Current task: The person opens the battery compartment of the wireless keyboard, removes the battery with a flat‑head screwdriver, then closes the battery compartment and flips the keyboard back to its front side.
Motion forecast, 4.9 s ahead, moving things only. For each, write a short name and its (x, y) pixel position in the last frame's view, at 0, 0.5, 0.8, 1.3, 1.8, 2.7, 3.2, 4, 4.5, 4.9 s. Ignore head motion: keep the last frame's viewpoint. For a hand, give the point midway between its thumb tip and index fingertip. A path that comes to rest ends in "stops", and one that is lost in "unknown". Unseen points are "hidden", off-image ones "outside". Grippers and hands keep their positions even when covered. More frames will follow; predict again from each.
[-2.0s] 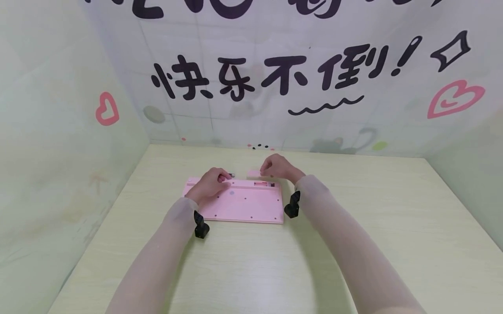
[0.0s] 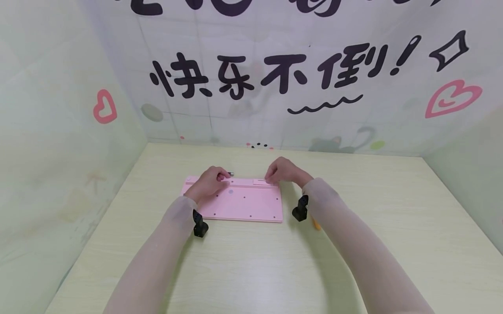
left hand: (229, 181) (229, 181) (229, 182) (229, 181) (229, 181) (229, 182) (229, 181) (216, 181) (198, 186) (189, 190)
right hand: (268, 181) (267, 181) (264, 182) (264, 182) (263, 182) (263, 181) (262, 181) (268, 183) (278, 189) (279, 195)

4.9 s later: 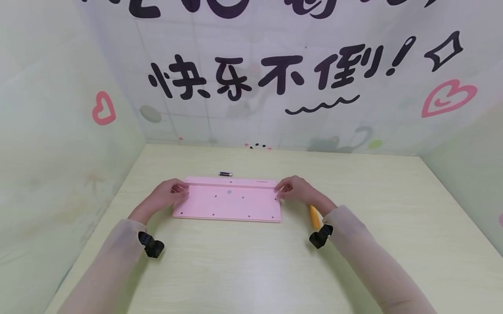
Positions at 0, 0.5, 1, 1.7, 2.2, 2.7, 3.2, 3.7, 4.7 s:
pink wireless keyboard: (229, 200) (229, 200) (229, 200) (230, 199) (230, 200) (231, 198) (232, 194) (231, 190) (231, 186)
left hand: (188, 191) (184, 194) (185, 196) (185, 197) (185, 198) (186, 197) (183, 192) (181, 186) (181, 173)

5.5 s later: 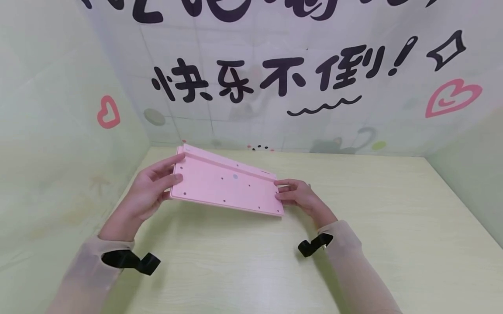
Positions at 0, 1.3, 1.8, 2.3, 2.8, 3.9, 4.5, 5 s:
pink wireless keyboard: (232, 183) (225, 173) (224, 173) (224, 173) (223, 172) (226, 161) (232, 161) (238, 163)
left hand: (182, 165) (181, 140) (182, 139) (186, 140) (190, 137) (219, 118) (234, 114) (244, 114)
right hand: (276, 191) (258, 191) (242, 188) (225, 188) (222, 186) (231, 176) (239, 175) (245, 174)

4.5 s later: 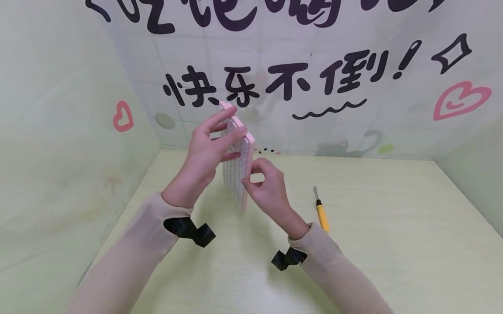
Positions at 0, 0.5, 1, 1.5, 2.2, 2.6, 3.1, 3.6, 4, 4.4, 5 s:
pink wireless keyboard: (237, 162) (244, 164) (245, 165) (247, 165) (249, 158) (248, 155) (249, 148) (249, 146) (251, 145) (254, 147) (247, 151)
left hand: (240, 117) (249, 117) (255, 119) (259, 121) (260, 126) (241, 140) (220, 156) (192, 169) (195, 168) (196, 168) (191, 172)
right hand: (244, 176) (250, 175) (251, 172) (253, 171) (254, 166) (259, 161) (265, 157) (268, 155) (269, 154) (272, 153) (284, 149)

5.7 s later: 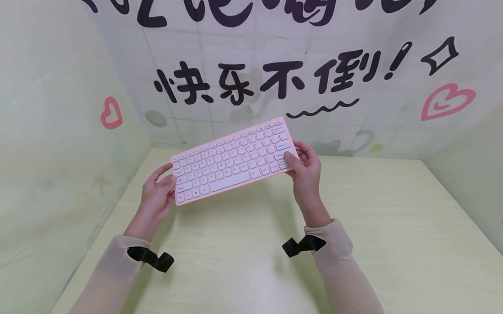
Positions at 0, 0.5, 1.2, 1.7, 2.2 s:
pink wireless keyboard: (232, 160) (227, 172) (229, 188) (234, 196) (236, 199)
left hand: (173, 170) (168, 171) (176, 177) (184, 185) (188, 188)
right hand: (290, 147) (286, 158) (284, 185) (285, 194) (286, 198)

